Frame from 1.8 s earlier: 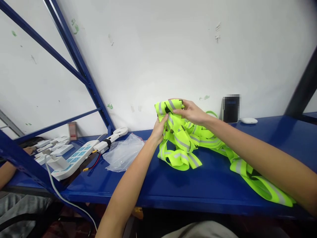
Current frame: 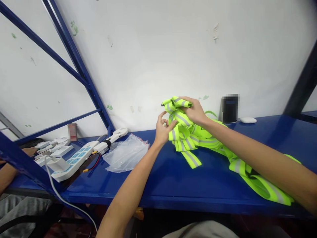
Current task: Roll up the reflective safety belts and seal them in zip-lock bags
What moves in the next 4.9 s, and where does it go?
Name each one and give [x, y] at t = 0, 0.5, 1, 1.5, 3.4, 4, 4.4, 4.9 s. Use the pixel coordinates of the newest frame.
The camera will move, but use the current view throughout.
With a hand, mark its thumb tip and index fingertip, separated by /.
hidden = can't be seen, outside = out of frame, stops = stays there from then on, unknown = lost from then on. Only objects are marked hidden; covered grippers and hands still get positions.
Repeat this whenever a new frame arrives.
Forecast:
neon yellow reflective safety belt: [178, 116] [184, 108] [176, 112] [176, 112] [172, 140] [183, 137] [183, 144] [182, 145]
left hand: [176, 120]/[169, 113] [183, 126]/[179, 121] [167, 120]/[163, 120] [172, 127]/[176, 113] [165, 116]/[162, 120] [168, 118]/[173, 115] [177, 135]/[185, 126] [170, 136]/[182, 129]
right hand: [180, 107]/[175, 99] [187, 100]/[189, 93] [187, 107]/[179, 94] [189, 108]/[177, 97] [176, 126]/[171, 130] [184, 137]/[182, 136] [182, 144]/[183, 138] [185, 142]/[184, 134]

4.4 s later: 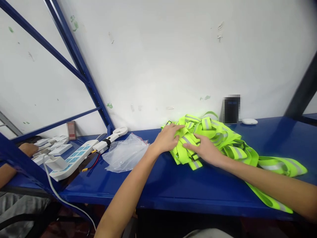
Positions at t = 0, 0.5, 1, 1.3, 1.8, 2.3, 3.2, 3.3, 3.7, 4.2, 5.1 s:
neon yellow reflective safety belt: [184, 144] [183, 146] [174, 126] [170, 121] [168, 123] [164, 125] [184, 133] [182, 136] [181, 138] [181, 138] [187, 143]
left hand: [178, 136]/[186, 126] [171, 136]/[183, 129] unknown
right hand: [183, 144]/[184, 138] [186, 142]/[185, 134] [183, 117]/[183, 119] [175, 112]/[177, 117] [171, 117]/[176, 120] [164, 127]/[169, 114] [185, 141]/[185, 128] [185, 145]/[183, 130] [178, 153]/[180, 117] [180, 142]/[176, 128] [180, 143]/[177, 136]

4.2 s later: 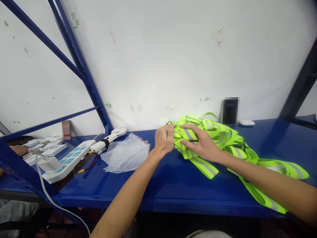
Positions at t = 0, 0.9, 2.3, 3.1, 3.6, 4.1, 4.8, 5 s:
neon yellow reflective safety belt: [184, 138] [190, 143] [190, 133] [188, 135] [188, 137] [187, 139] [186, 135] [185, 135]
clear zip-lock bag: [126, 152] [126, 152] [169, 131] [168, 134] [169, 135] [165, 137] [162, 137] [161, 137]
left hand: [172, 125]/[174, 135] [181, 130]/[182, 134] [190, 146]/[189, 117] [188, 150]/[184, 120] [189, 153]/[186, 123] [188, 155]/[184, 126] [188, 149]/[183, 124] [186, 148]/[182, 122]
right hand: [183, 141]/[179, 127] [183, 142]/[179, 135] [190, 123]/[188, 120] [188, 132]/[186, 129] [187, 136]/[185, 134] [188, 142]/[182, 130] [188, 141]/[184, 126] [186, 141]/[184, 127]

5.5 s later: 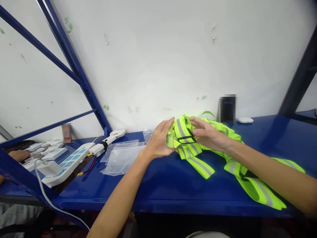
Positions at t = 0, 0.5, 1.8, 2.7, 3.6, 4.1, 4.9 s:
neon yellow reflective safety belt: [181, 132] [181, 137] [180, 143] [171, 158] [174, 155] stops
clear zip-lock bag: [158, 137] [163, 139] [175, 142] [172, 156] [174, 154] stops
left hand: [182, 148]/[176, 118] [187, 154]/[180, 122] [193, 154]/[188, 128] [173, 129]/[172, 139] [173, 130]/[175, 136] [176, 132]/[176, 137] [176, 132]/[176, 135]
right hand: [189, 131]/[180, 120] [188, 135]/[178, 128] [181, 147]/[178, 136] [182, 134]/[179, 140] [187, 142]/[188, 138] [182, 137]/[183, 142] [183, 137]/[182, 139]

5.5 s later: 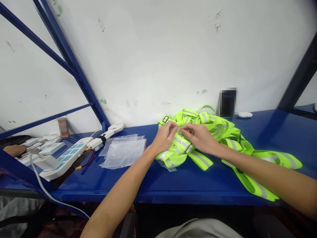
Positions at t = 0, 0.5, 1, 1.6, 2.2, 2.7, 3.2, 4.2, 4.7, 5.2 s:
left hand: [178, 128]/[178, 129] [177, 128]/[178, 128] [177, 128]/[178, 129] [181, 131]/[181, 131] [179, 131]/[179, 128] [176, 129]/[177, 129] [175, 129]/[176, 129] [172, 127]/[173, 127] stops
right hand: [182, 131]/[180, 134] [182, 131]/[179, 132] [182, 131]/[180, 132] [181, 132]/[182, 135] [183, 133]/[185, 136] [185, 134]/[187, 138] [188, 138]/[195, 142] [192, 135]/[188, 134] [192, 135]/[190, 135] [192, 138]/[194, 141]

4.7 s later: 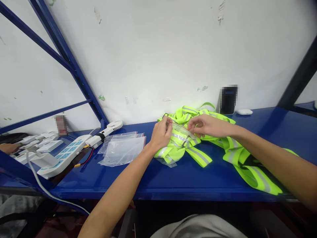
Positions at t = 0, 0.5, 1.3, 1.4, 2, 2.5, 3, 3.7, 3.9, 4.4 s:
right hand: [192, 132]/[189, 133] [192, 135]/[193, 138] [196, 140]/[196, 141] [198, 141]/[198, 141] [192, 137]/[190, 134] [193, 137]/[198, 140] [192, 137]/[197, 139] [186, 134]/[190, 137] [184, 132]/[188, 135] [185, 129]/[186, 134]

